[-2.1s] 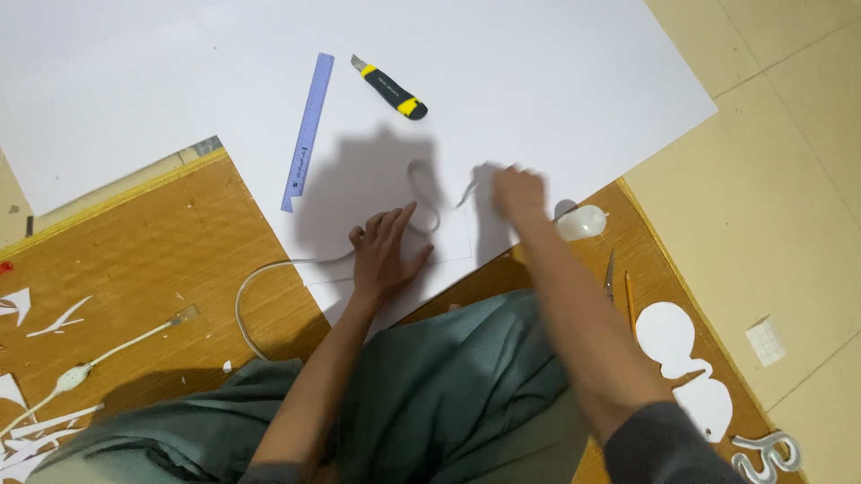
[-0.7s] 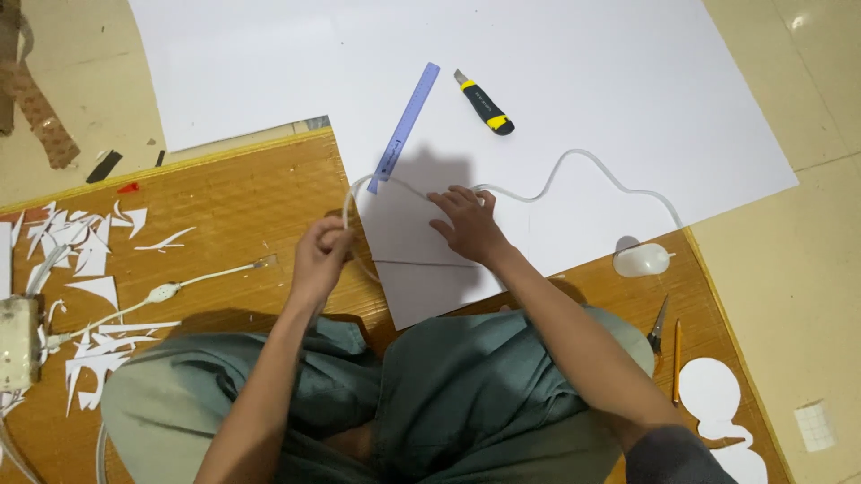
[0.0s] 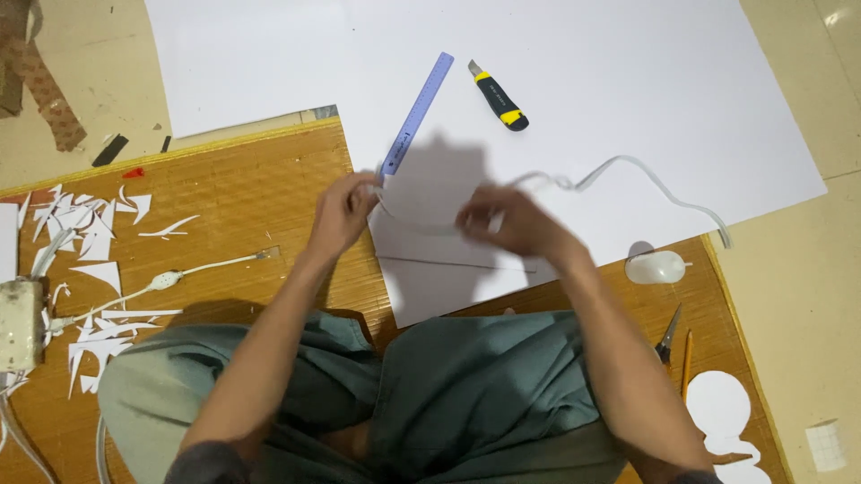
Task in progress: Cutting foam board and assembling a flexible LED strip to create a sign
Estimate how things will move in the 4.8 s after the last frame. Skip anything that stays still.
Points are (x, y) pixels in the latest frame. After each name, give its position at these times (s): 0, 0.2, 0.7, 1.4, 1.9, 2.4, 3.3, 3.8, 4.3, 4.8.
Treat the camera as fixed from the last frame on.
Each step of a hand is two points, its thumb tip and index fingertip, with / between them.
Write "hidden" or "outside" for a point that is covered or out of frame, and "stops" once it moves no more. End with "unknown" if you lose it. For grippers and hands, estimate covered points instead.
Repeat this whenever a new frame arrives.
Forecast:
long white flexible LED strip: (527, 179) (519, 219) (523, 220) (521, 224) (519, 220) (514, 230) (522, 252) (513, 264) stops
left hand: (377, 200)/(383, 180) (384, 190)/(402, 178) (397, 198)/(401, 173) (406, 198)/(410, 174) (393, 202)/(394, 182) (382, 241)/(379, 220) (415, 257)/(411, 256) (415, 261)/(391, 252) (414, 261)/(408, 218) (415, 261)/(434, 224)
right hand: (467, 231)/(460, 222) (437, 267)/(434, 266) (434, 266)/(429, 265) (416, 271)/(413, 269) (410, 259)/(415, 256) (426, 225)/(424, 234) (457, 202)/(461, 205) (444, 212)/(452, 219) (438, 220)/(443, 217) (439, 233)/(441, 226)

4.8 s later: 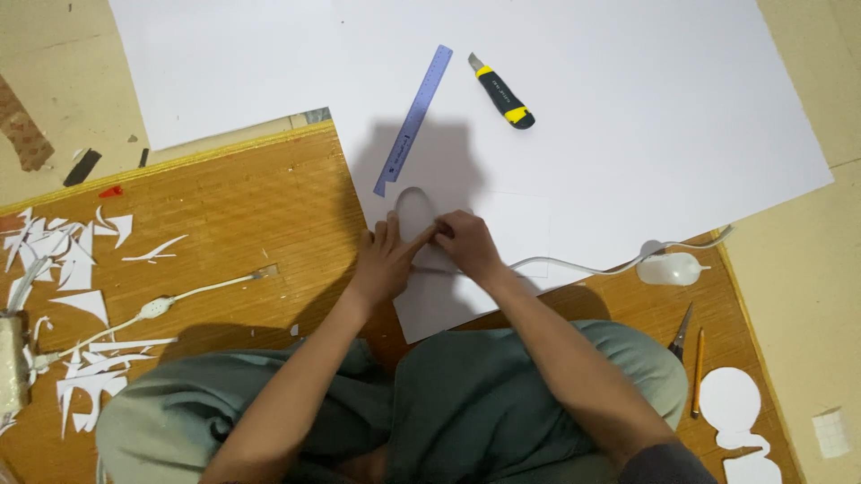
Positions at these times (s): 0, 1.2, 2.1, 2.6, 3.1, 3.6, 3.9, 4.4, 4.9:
long white flexible LED strip: (518, 262) (517, 257) (530, 248) (490, 180) (523, 276) (532, 297) (538, 269) (496, 294) (457, 302)
left hand: (411, 264)/(430, 224) (407, 268)/(401, 224) (402, 192)/(378, 163) (395, 265)/(389, 242) (389, 249)/(392, 234) (393, 248)/(390, 222) (398, 220)/(401, 211) (354, 199)/(405, 197) (385, 203)/(380, 200)
right hand: (436, 235)/(437, 228) (431, 274)/(436, 234) (442, 204)/(458, 227) (489, 184)/(497, 179) (469, 254)/(452, 211) (443, 259)/(442, 245) (443, 238)/(449, 233) (405, 262)/(420, 276) (461, 219)/(466, 218)

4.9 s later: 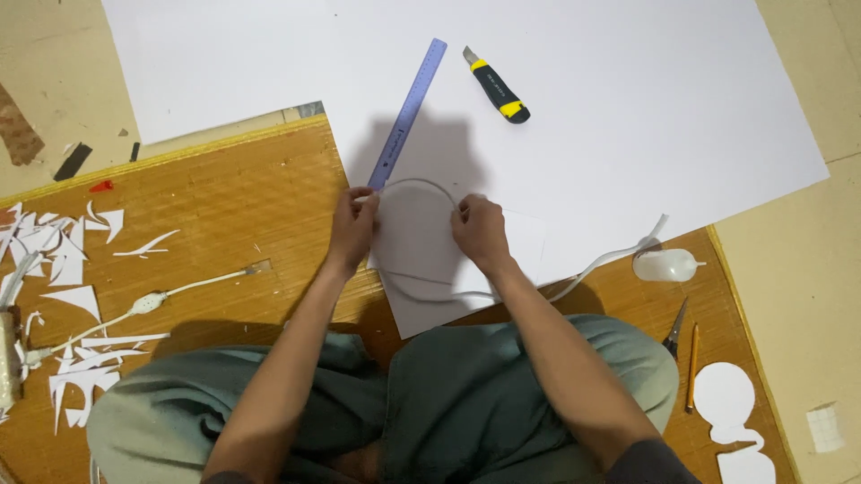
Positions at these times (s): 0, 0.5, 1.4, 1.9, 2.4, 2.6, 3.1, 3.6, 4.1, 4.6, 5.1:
long white flexible LED strip: (451, 297) (438, 302) (436, 303) (441, 301) (417, 265) (415, 266) (478, 250) stops
left hand: (378, 196)/(373, 193) (386, 215)/(397, 198) (387, 237)/(417, 216) (392, 276)/(403, 261) (393, 258)/(392, 245) (398, 259)/(393, 248) (419, 265)/(392, 255) (413, 257)/(390, 211) (389, 258)/(380, 251) (392, 269)/(379, 207) (397, 266)/(391, 208)
right hand: (455, 212)/(460, 212) (427, 249)/(434, 226) (430, 254)/(436, 246) (428, 255)/(434, 246) (409, 277)/(426, 255) (424, 270)/(429, 262) (439, 265)/(432, 264) (420, 261)/(423, 261) (435, 254)/(432, 254) (435, 259)/(431, 256) (422, 260)/(428, 262)

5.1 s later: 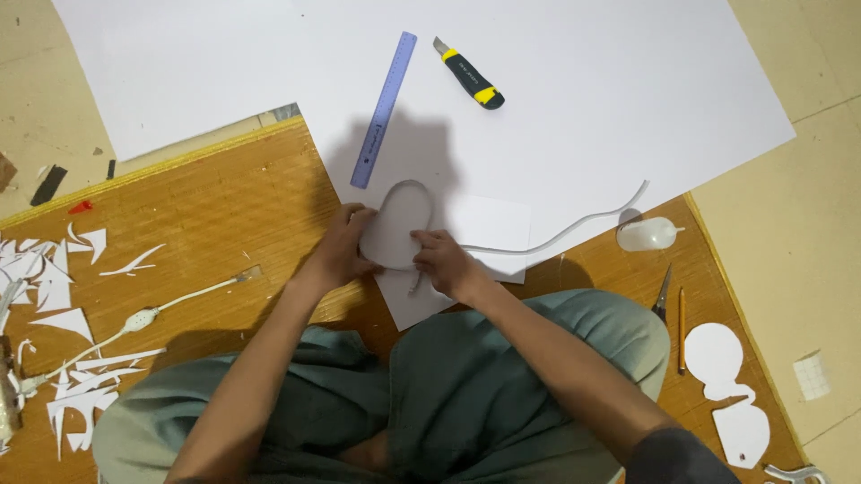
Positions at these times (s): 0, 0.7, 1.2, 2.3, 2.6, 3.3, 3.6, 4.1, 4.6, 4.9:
long white flexible LED strip: (467, 249) (462, 251) (478, 248) (435, 243) (411, 196) (297, 157) (275, 234) (471, 295) stops
left hand: (386, 270)/(375, 213) (377, 274)/(369, 199) (392, 273)/(366, 208) (393, 247)/(391, 232) (345, 206)/(341, 196) (164, 250)/(164, 246) (225, 235)/(202, 223) (422, 303)/(419, 282) (420, 307)/(413, 290) (421, 311)/(415, 293)
right hand: (410, 262)/(417, 264) (428, 272)/(421, 271) (418, 256)/(423, 246) (414, 236)/(414, 238) (432, 313)/(439, 302) (427, 343)/(421, 335) (432, 348)/(427, 331) (422, 338)/(428, 326) (422, 333)/(421, 333) (419, 332)/(418, 330)

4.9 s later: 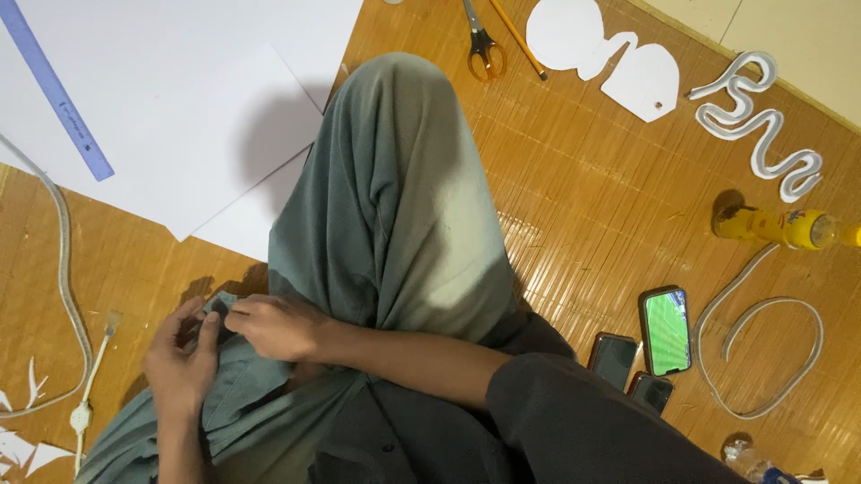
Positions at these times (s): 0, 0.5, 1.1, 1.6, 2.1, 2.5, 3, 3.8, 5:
left hand: (213, 320)/(201, 305) (223, 326)/(217, 308) (242, 330)/(220, 315) (237, 332)/(223, 314) (234, 341)/(223, 324) (231, 348)/(231, 338) (227, 325)/(217, 366) (233, 404)/(221, 424) (219, 430)/(209, 423)
right hand: (247, 326)/(240, 329) (247, 324)/(206, 308) (243, 333)/(196, 297) (239, 328)/(201, 299) (231, 337)/(198, 296) (229, 350)/(195, 307) (234, 340)/(181, 297) (223, 337)/(203, 330) (186, 364)/(146, 318)

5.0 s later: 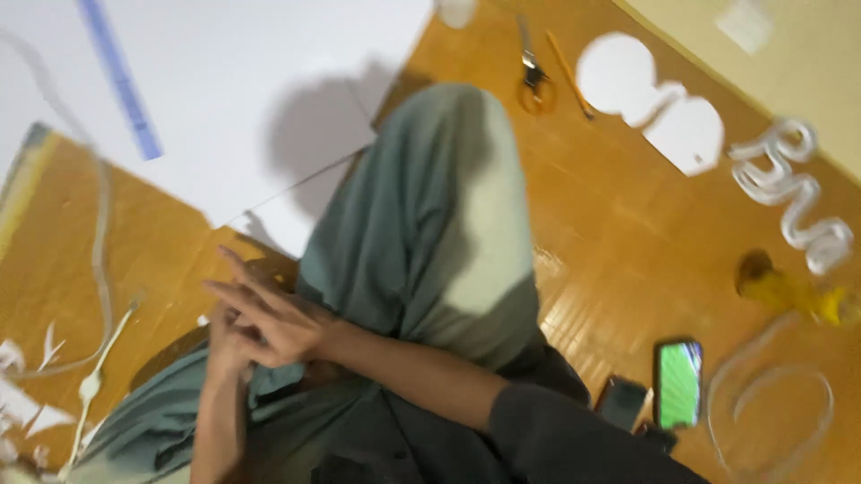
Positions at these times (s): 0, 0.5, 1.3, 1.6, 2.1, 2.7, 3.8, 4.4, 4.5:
small rectangular white foam board piece: (269, 128) (269, 128) (269, 128) (269, 128) (269, 128) (269, 128) (232, 215) (156, 272) (120, 303)
left hand: (230, 405)/(221, 397) (173, 456)/(161, 441) (214, 326)/(200, 288) (238, 320)/(233, 281) (236, 323)/(227, 295) (242, 344)/(235, 306) (182, 310)/(187, 317) (43, 450)/(52, 441) (31, 446)/(52, 440)
right hand: (233, 332)/(207, 284) (146, 385)/(116, 327) (218, 347)/(201, 318) (220, 345)/(211, 319) (222, 337)/(221, 321) (224, 357)/(214, 339) (235, 296)/(200, 252) (155, 249)/(174, 223) (160, 265)/(181, 184)

